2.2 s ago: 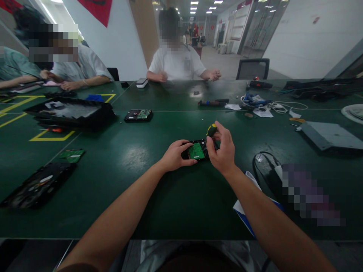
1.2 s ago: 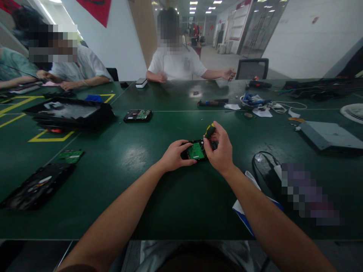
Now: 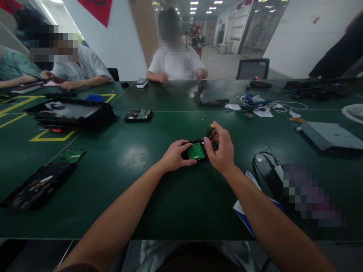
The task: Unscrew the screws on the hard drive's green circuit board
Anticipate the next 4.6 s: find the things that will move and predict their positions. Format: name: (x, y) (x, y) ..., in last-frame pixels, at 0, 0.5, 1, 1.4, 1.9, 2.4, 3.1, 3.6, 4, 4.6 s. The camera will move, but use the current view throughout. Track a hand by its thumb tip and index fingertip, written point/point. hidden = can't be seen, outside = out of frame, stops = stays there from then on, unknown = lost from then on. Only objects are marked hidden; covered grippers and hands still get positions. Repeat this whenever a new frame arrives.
black and yellow screwdriver: (209, 132) (211, 133) (210, 136) (207, 134) (205, 131) (204, 129) (201, 127) (202, 127) (201, 126) (201, 130)
right hand: (207, 139)/(213, 121) (214, 126)/(212, 126) (213, 128)/(213, 129) (208, 126)/(207, 127) (208, 121)/(205, 123) (206, 121)/(203, 121) (205, 118)/(199, 117) (203, 119)/(201, 119) (202, 118)/(198, 119) (200, 119)/(198, 122)

